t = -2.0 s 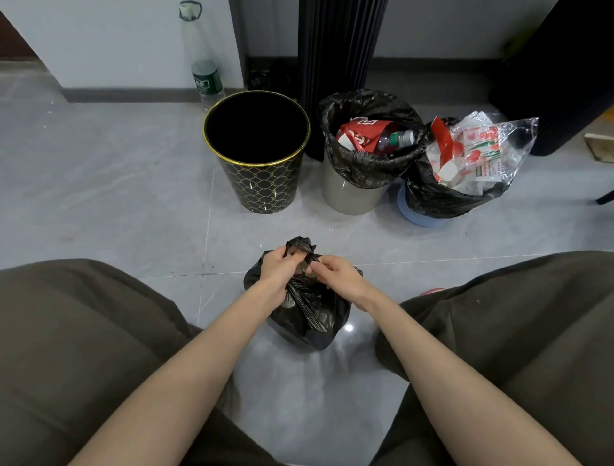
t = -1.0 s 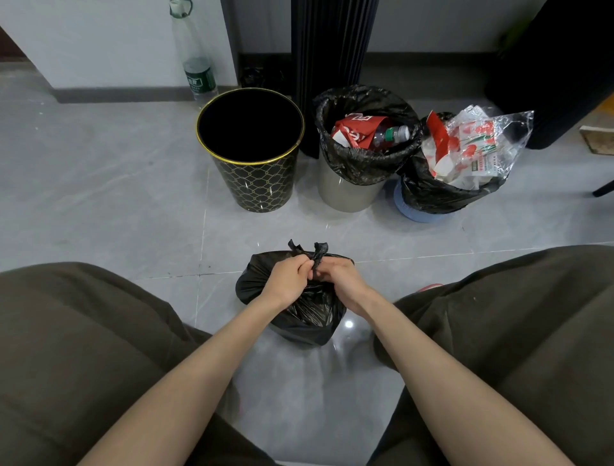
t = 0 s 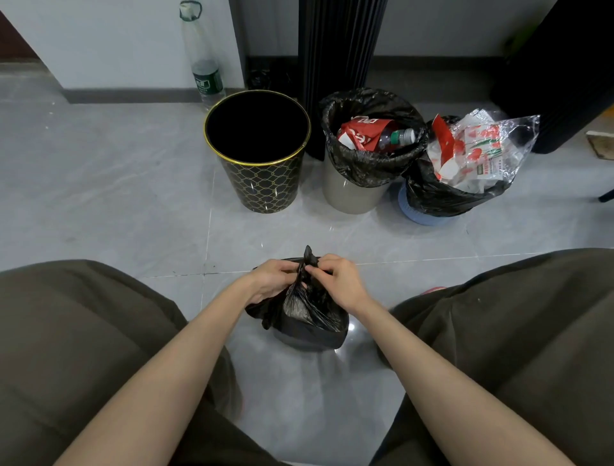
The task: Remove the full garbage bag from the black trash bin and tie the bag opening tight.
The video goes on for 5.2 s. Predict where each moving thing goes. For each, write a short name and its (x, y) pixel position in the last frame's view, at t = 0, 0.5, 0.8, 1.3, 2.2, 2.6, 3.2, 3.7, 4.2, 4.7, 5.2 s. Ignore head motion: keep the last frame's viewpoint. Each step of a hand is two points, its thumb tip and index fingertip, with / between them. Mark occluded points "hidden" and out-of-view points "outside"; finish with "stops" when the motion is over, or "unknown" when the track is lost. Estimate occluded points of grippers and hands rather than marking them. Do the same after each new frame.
left hand: (303, 278)/(313, 273) (283, 258)/(290, 262) (270, 261)/(272, 268) (285, 247)/(292, 255) (298, 243)/(289, 252) (314, 260)/(299, 262) (304, 254)/(289, 260) (297, 251)/(285, 253) (314, 258)/(307, 259) (314, 251)/(305, 247) (303, 271)/(303, 267)
right hand: (306, 268)/(320, 285) (319, 260)/(313, 268) (341, 270)/(334, 278) (327, 250)/(322, 260) (331, 236)/(320, 245) (320, 227)/(312, 239) (306, 267)/(310, 261) (307, 259)/(302, 261) (312, 276)/(315, 286) (311, 259)/(314, 276) (318, 262)/(319, 261)

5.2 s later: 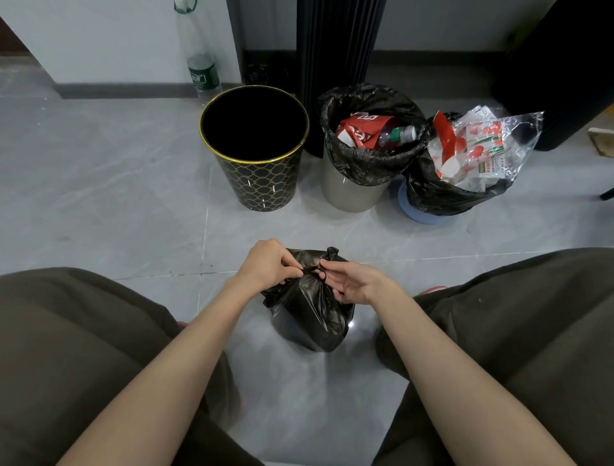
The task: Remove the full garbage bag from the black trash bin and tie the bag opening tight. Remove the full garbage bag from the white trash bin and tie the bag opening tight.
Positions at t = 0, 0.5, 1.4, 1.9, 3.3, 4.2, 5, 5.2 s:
small black garbage bag: (309, 304) (312, 304) (311, 313) (311, 309) (315, 309) (292, 282) (238, 241) (240, 236)
left hand: (301, 273)/(301, 268) (295, 279)/(297, 272) (292, 295)/(299, 289) (305, 266)/(318, 264) (300, 278)/(305, 258) (278, 269)/(269, 253) (227, 224)/(216, 206) (230, 211)/(221, 191)
right hand: (317, 263)/(318, 262) (313, 271)/(320, 264) (328, 266)/(317, 262) (334, 280)/(325, 279) (331, 294)/(331, 257) (306, 258)/(313, 243) (253, 213)/(260, 190) (271, 206)/(273, 186)

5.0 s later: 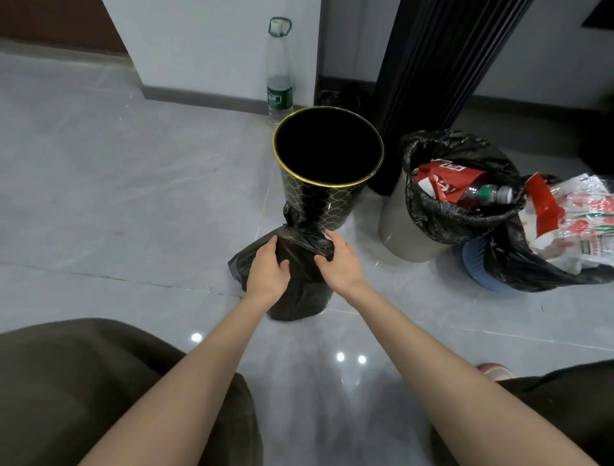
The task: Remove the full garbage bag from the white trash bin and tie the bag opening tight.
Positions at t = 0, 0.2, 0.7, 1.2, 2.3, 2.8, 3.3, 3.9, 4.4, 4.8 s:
black garbage bag with red packaging inside: (459, 188) (459, 188) (459, 188) (459, 188) (424, 299) (425, 301) (431, 293) (456, 300) (431, 283) (424, 278)
white plastic trash bin: (428, 220) (428, 220) (428, 220) (437, 224) (451, 339) (488, 364) stops
left hand: (285, 260)/(277, 237) (296, 250)/(289, 225) (412, 222)/(406, 192) (428, 211)/(426, 185) (394, 306)/(377, 296) (369, 319)/(342, 297) (358, 306)/(362, 301) (368, 268)/(371, 274) (382, 243)/(355, 246) (371, 247)/(357, 247)
right hand: (318, 254)/(327, 230) (342, 254)/(345, 230) (458, 250)/(455, 228) (461, 236)/(455, 210) (468, 364)/(456, 349) (498, 358)/(491, 352) (516, 347)/(509, 336) (610, 297)/(607, 291) (506, 250)/(522, 233) (501, 265)/(516, 264)

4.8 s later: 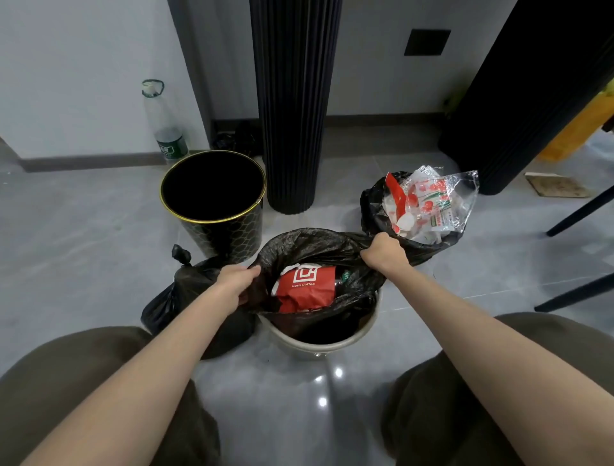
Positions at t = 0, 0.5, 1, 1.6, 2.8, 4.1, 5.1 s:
black garbage bag with red packaging inside: (313, 280) (317, 280) (319, 289) (314, 290) (329, 312) (318, 305) (346, 288)
left hand: (259, 266)/(251, 269) (256, 265)/(255, 267) (278, 277)/(252, 264) (237, 268)/(250, 271) (259, 289)/(263, 285) (260, 287)/(266, 282) (307, 302)/(304, 319)
right hand: (363, 253)/(377, 249) (380, 208)/(376, 210) (331, 253)/(336, 227) (339, 214)/(334, 219) (308, 396)/(326, 333) (266, 310)/(270, 319) (319, 272)/(313, 282)

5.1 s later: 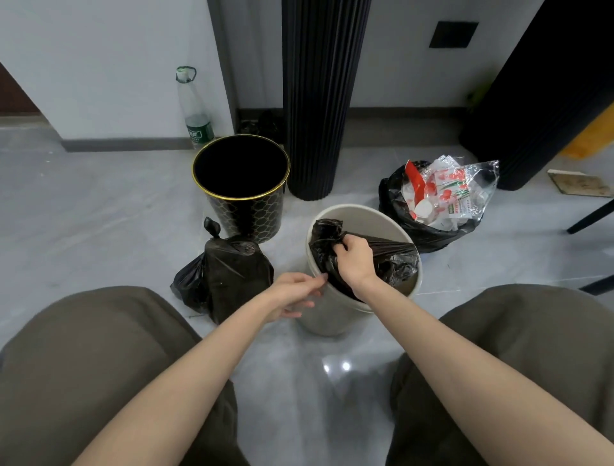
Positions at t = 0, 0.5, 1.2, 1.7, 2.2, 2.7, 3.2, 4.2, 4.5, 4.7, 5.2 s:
black garbage bag with red packaging inside: (365, 262) (365, 263) (387, 222) (402, 197) (454, 215) (424, 212) (382, 266) (309, 310) (311, 311) (333, 312) (335, 326)
white plastic trash bin: (354, 272) (361, 266) (373, 237) (357, 247) (332, 216) (333, 187) (332, 192) stops
left hand: (328, 271)/(324, 288) (321, 264)/(313, 271) (326, 244)/(322, 252) (322, 248)/(321, 254) (313, 229)/(312, 230) (319, 201)/(327, 196) (326, 216)/(328, 206) (296, 261)/(291, 270) (291, 259)/(288, 269) (293, 248)/(287, 260) (296, 271)/(301, 279)
right hand: (340, 246)/(334, 255) (370, 219)/(360, 229) (408, 181)/(399, 187) (461, 132)/(454, 139) (520, 121)/(506, 114) (466, 159)/(452, 164) (403, 212)/(395, 224) (324, 281)/(326, 285) (349, 258)/(352, 259) (356, 255)/(360, 256) (365, 268)/(362, 261)

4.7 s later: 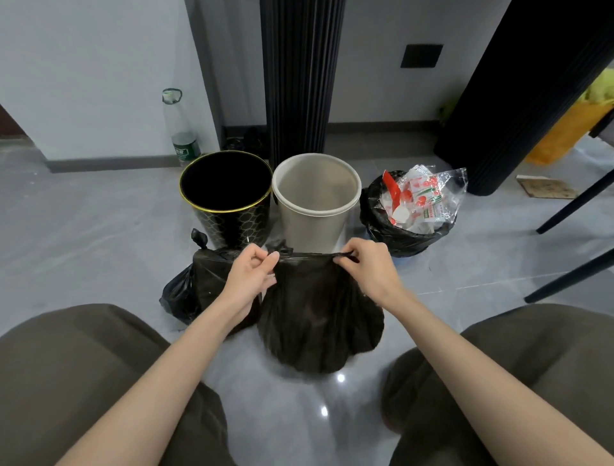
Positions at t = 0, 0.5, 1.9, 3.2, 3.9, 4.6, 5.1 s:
black garbage bag with red packaging inside: (317, 312) (319, 326) (319, 313) (310, 322) (315, 327) (314, 328) (318, 325)
left hand: (277, 253)/(271, 264) (281, 275)/(286, 283) (250, 249)/(256, 258) (247, 290)/(268, 262) (260, 271)/(276, 271) (276, 271)/(290, 271) (280, 296)/(278, 306)
right hand: (336, 258)/(340, 258) (345, 270)/(342, 263) (274, 311)/(296, 247) (281, 309)/(278, 302) (284, 310)/(290, 308) (279, 313)/(286, 307) (296, 307)/(302, 303)

